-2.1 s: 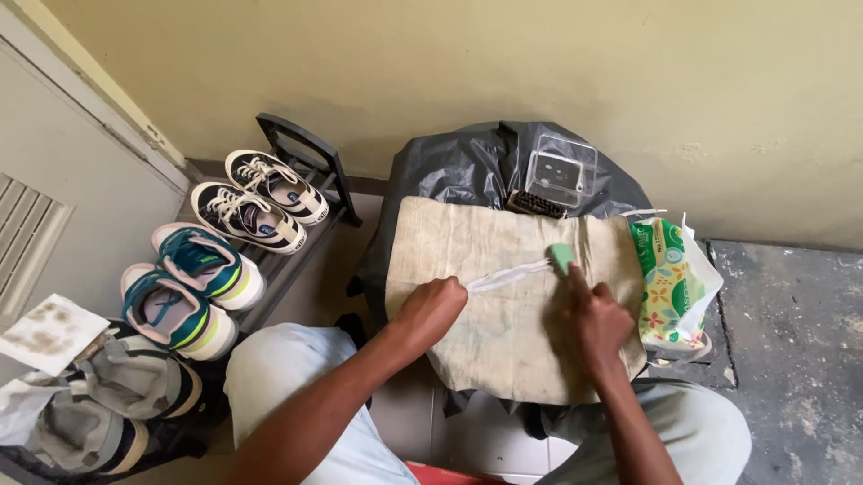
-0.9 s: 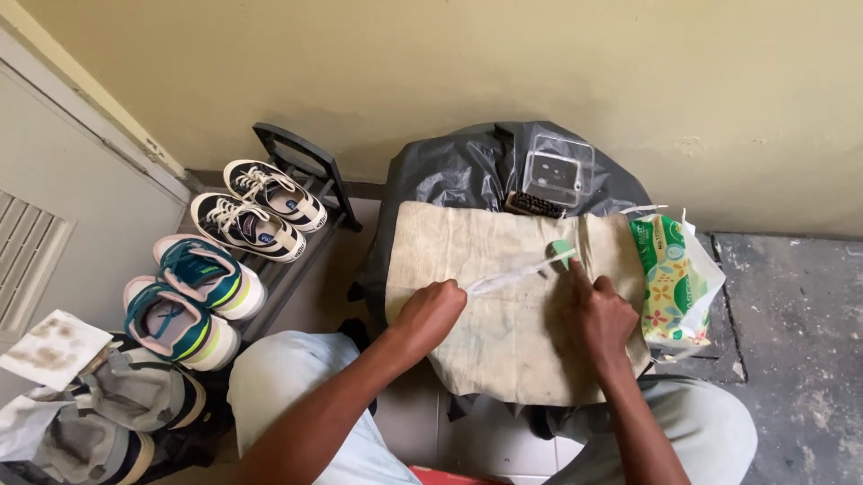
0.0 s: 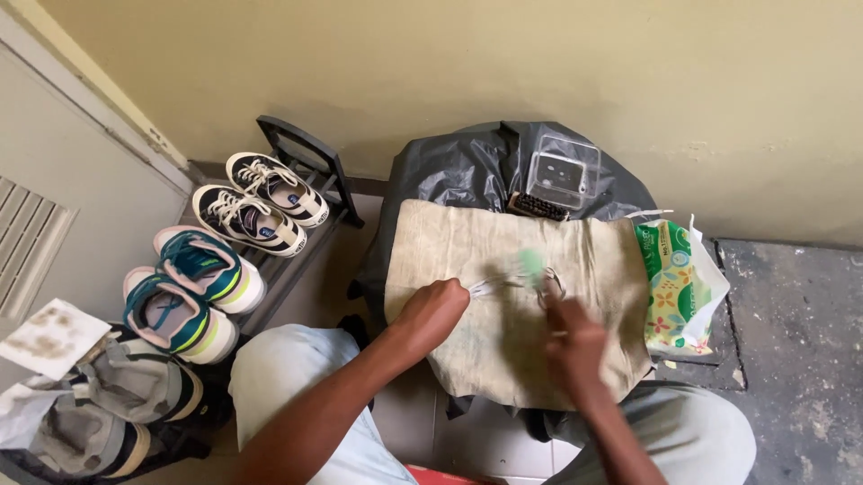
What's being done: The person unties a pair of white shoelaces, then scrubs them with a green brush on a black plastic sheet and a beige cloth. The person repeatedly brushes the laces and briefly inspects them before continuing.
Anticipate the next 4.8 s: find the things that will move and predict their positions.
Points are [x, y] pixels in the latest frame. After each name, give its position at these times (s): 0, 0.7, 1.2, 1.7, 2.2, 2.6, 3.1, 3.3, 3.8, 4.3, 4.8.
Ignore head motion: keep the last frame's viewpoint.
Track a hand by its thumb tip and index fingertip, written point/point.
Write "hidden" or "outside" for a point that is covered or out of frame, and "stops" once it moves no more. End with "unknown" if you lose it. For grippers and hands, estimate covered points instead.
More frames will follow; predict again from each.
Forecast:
green brush: [534, 267] [514, 271] [562, 256] [584, 258] [572, 265] [504, 280] [532, 265] [498, 284] [491, 292] [517, 275] [549, 263]
right hand: [553, 314]/[544, 290] [539, 326]/[524, 289] [573, 289]/[564, 267] [587, 286]/[585, 263] [580, 312]/[576, 268] [530, 318]/[519, 293] [549, 304]/[536, 281] [511, 319]/[501, 293] [509, 329]/[495, 302] [539, 317]/[526, 292] [568, 301]/[557, 277]

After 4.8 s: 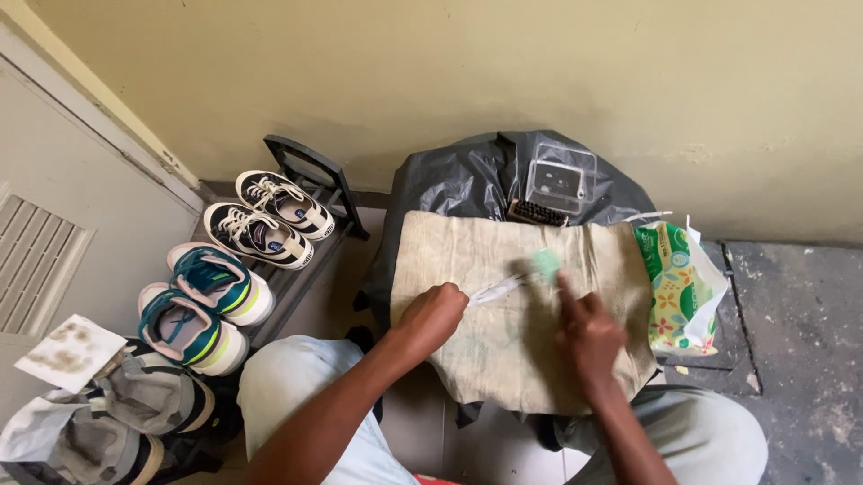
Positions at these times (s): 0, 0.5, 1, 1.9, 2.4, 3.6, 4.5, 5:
green brush: [549, 267] [584, 262] [569, 268] [491, 295] [486, 301] [509, 283] [525, 277] [552, 264]
right hand: [569, 303]/[557, 280] [593, 292]/[592, 270] [577, 309]/[577, 271] [508, 329]/[494, 303] [513, 337]/[496, 311] [520, 315]/[511, 292] [545, 313]/[536, 290] [570, 296]/[561, 272]

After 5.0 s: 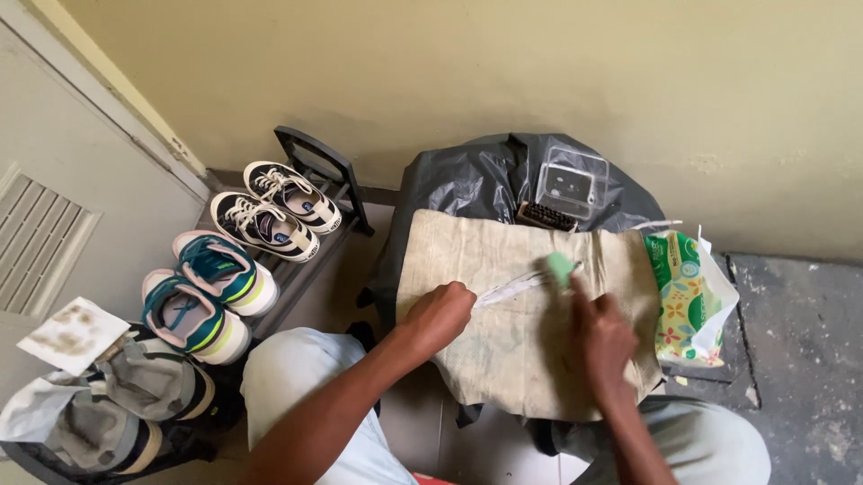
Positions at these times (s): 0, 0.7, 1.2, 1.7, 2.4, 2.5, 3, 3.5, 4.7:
green brush: [562, 271] [492, 297] [514, 291] [526, 281] [495, 299] [526, 281] [509, 289] [497, 295] [558, 275]
right hand: [578, 303]/[570, 279] [519, 333]/[502, 311] [504, 327]/[502, 289] [547, 324]/[537, 291] [513, 327]/[501, 307] [546, 320]/[537, 306] [519, 319]/[512, 317] [510, 322]/[504, 308] [565, 299]/[564, 281]

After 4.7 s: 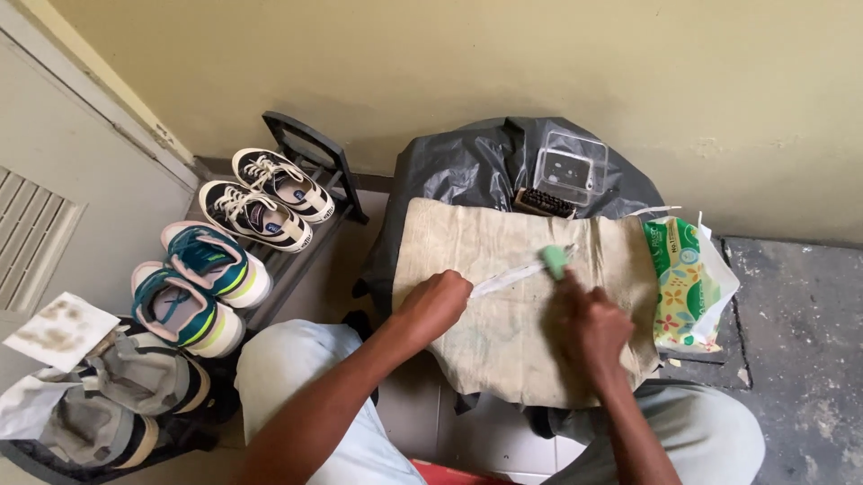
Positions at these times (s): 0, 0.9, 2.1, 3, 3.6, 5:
green brush: [556, 263] [600, 258] stops
bunch of white shoelaces: [500, 280] [510, 271] [536, 257] [537, 265] [561, 274] [547, 275]
left hand: [457, 302]/[453, 310] [492, 290]/[492, 282] [538, 248]/[542, 232] [546, 250]/[551, 235] [561, 269]/[566, 251] [551, 264]/[540, 249]
right hand: [562, 288]/[561, 269] [571, 284]/[579, 264] [545, 261]/[540, 239] [540, 260]/[543, 239] [576, 253]/[575, 238] [546, 267]/[552, 252]

